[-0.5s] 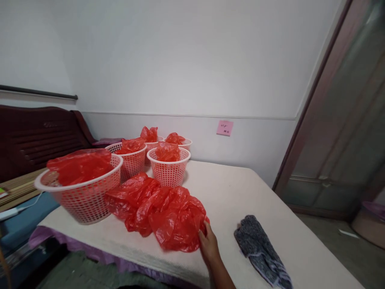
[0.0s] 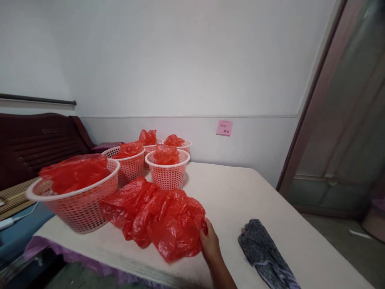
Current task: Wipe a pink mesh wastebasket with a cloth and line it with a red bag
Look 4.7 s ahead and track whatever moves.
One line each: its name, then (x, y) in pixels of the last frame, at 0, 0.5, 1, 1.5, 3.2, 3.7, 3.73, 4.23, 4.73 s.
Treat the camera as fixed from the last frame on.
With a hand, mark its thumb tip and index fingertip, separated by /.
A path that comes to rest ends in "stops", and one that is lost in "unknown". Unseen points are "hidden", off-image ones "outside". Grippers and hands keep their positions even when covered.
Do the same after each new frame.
pink mesh wastebasket: (167, 171) (167, 171) (167, 171) (167, 171) (171, 171) (183, 170) (186, 171) (237, 191) (229, 206)
filled red plastic bag: (167, 156) (167, 156) (167, 156) (167, 156) (169, 155) (179, 151) (182, 150) (235, 163) (227, 173)
right hand: (199, 227)/(201, 218) (237, 232)/(219, 248) (314, 217)/(254, 244) (323, 204)/(257, 241) unknown

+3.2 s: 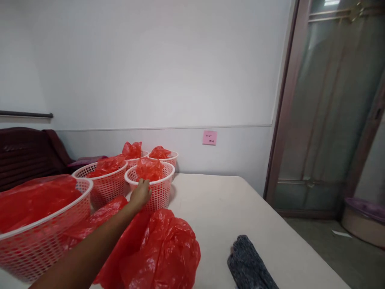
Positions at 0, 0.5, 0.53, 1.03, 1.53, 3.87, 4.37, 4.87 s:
pink mesh wastebasket: (153, 188) (164, 186) (167, 187) (215, 208) (208, 225) (201, 230) stops
filled red plastic bag: (150, 170) (159, 165) (162, 164) (208, 175) (202, 186) (200, 199) (201, 180) (208, 147)
left hand: (152, 188)/(150, 183) (162, 181)/(159, 184) (164, 181)/(161, 183) (202, 198)/(200, 202) (197, 213)/(195, 213) (204, 186)/(202, 191) (198, 148)/(197, 147) (213, 84)/(215, 75)

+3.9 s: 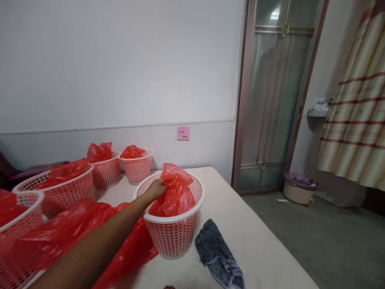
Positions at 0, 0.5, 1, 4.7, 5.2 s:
filled red plastic bag: (174, 193) (174, 176) (175, 144) (199, 173) (199, 173)
left hand: (171, 181)/(169, 186) (158, 146)/(158, 145) (151, 88)/(149, 81) unknown

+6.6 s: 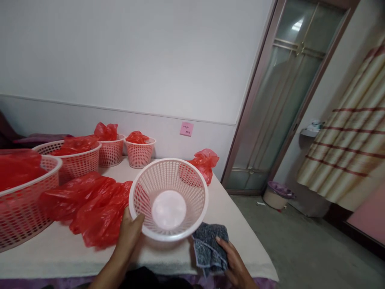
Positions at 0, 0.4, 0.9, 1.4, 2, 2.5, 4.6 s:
pink mesh wastebasket: (169, 201) (185, 227) (217, 232) (196, 239) (181, 228) (171, 220) (171, 228)
dark gray cloth: (210, 246) (251, 227) (180, 201) (217, 190) (218, 195) (222, 233) (223, 258)
left hand: (144, 213)/(142, 202) (151, 234)/(145, 216) (172, 255)/(172, 232) (161, 253)/(160, 229) unknown
right hand: (216, 236)/(211, 238) (247, 226)/(252, 215) (180, 232)/(169, 206) (225, 207)/(222, 189) (224, 215)/(220, 196) (215, 227)/(221, 220) (203, 256)/(210, 251)

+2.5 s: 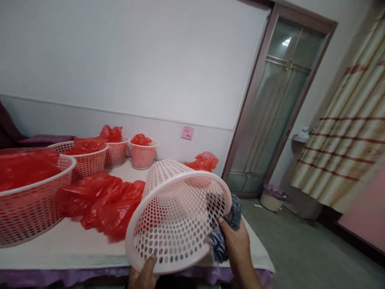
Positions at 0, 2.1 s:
dark gray cloth: (225, 225) (225, 246)
left hand: (151, 254)/(155, 245) (151, 248)/(145, 238)
right hand: (220, 216)/(224, 211) (210, 242)/(215, 240)

